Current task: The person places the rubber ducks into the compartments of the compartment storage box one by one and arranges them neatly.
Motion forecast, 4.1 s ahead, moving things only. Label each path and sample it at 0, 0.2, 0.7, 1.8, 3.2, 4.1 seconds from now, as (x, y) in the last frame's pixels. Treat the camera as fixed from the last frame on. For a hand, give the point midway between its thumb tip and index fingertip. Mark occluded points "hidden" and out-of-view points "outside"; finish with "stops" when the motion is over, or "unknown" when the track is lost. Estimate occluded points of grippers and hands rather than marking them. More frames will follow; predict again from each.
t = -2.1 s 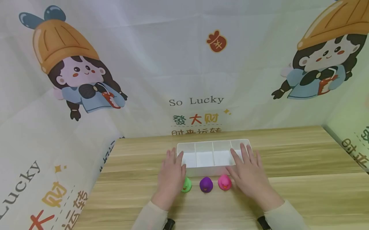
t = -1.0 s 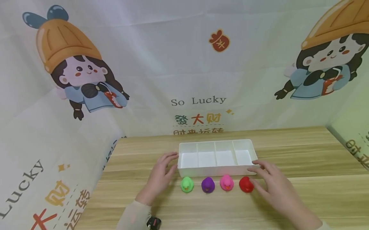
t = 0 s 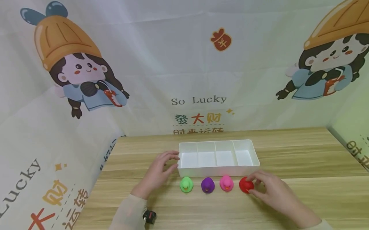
red rubber duck: (246, 185) (246, 185) (246, 185) (243, 182) (230, 176) (220, 173)
right hand: (239, 181) (239, 181) (238, 182) (233, 180) (221, 173) (212, 170)

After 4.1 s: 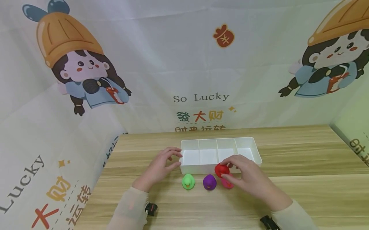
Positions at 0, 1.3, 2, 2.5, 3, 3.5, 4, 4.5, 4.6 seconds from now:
red rubber duck: (222, 171) (211, 166) (203, 162) (200, 158) (196, 156) (193, 155) stops
right hand: (214, 167) (204, 163) (197, 158) (194, 155) (190, 153) (186, 152) stops

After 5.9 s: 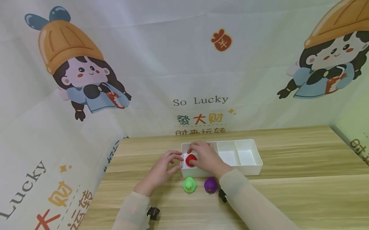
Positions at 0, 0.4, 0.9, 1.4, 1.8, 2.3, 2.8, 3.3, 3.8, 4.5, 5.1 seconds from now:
right hand: (184, 154) (184, 151) (188, 154) (196, 157) (201, 158) (206, 159) (211, 160) (213, 164) (218, 167) (219, 175) (222, 179)

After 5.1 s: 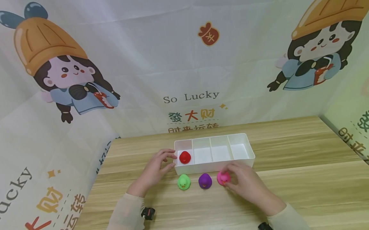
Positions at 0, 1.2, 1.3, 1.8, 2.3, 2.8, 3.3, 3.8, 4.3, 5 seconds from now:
pink rubber duck: (223, 178) (223, 178) (223, 178) (222, 178) (219, 176) (218, 173) (216, 171) (213, 168) (210, 165) (206, 161)
right hand: (216, 174) (215, 175) (214, 175) (212, 173) (210, 171) (210, 168) (209, 166) (205, 164) (203, 162) (200, 158)

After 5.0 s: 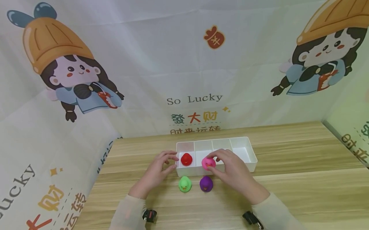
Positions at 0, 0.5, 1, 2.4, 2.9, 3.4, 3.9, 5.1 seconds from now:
pink rubber duck: (209, 164) (206, 161) (206, 158) stops
right hand: (202, 160) (199, 157) (199, 155) (196, 154) (195, 154) (195, 154) (197, 154) (195, 162)

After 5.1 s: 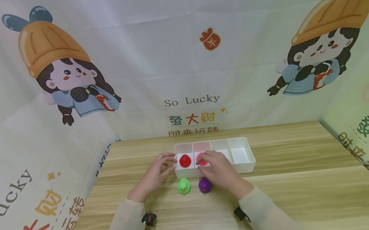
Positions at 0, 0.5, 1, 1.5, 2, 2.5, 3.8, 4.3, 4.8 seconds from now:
right hand: (193, 163) (197, 167) (197, 177) (198, 181) (198, 183) (198, 182) (199, 180) (200, 178) (201, 177)

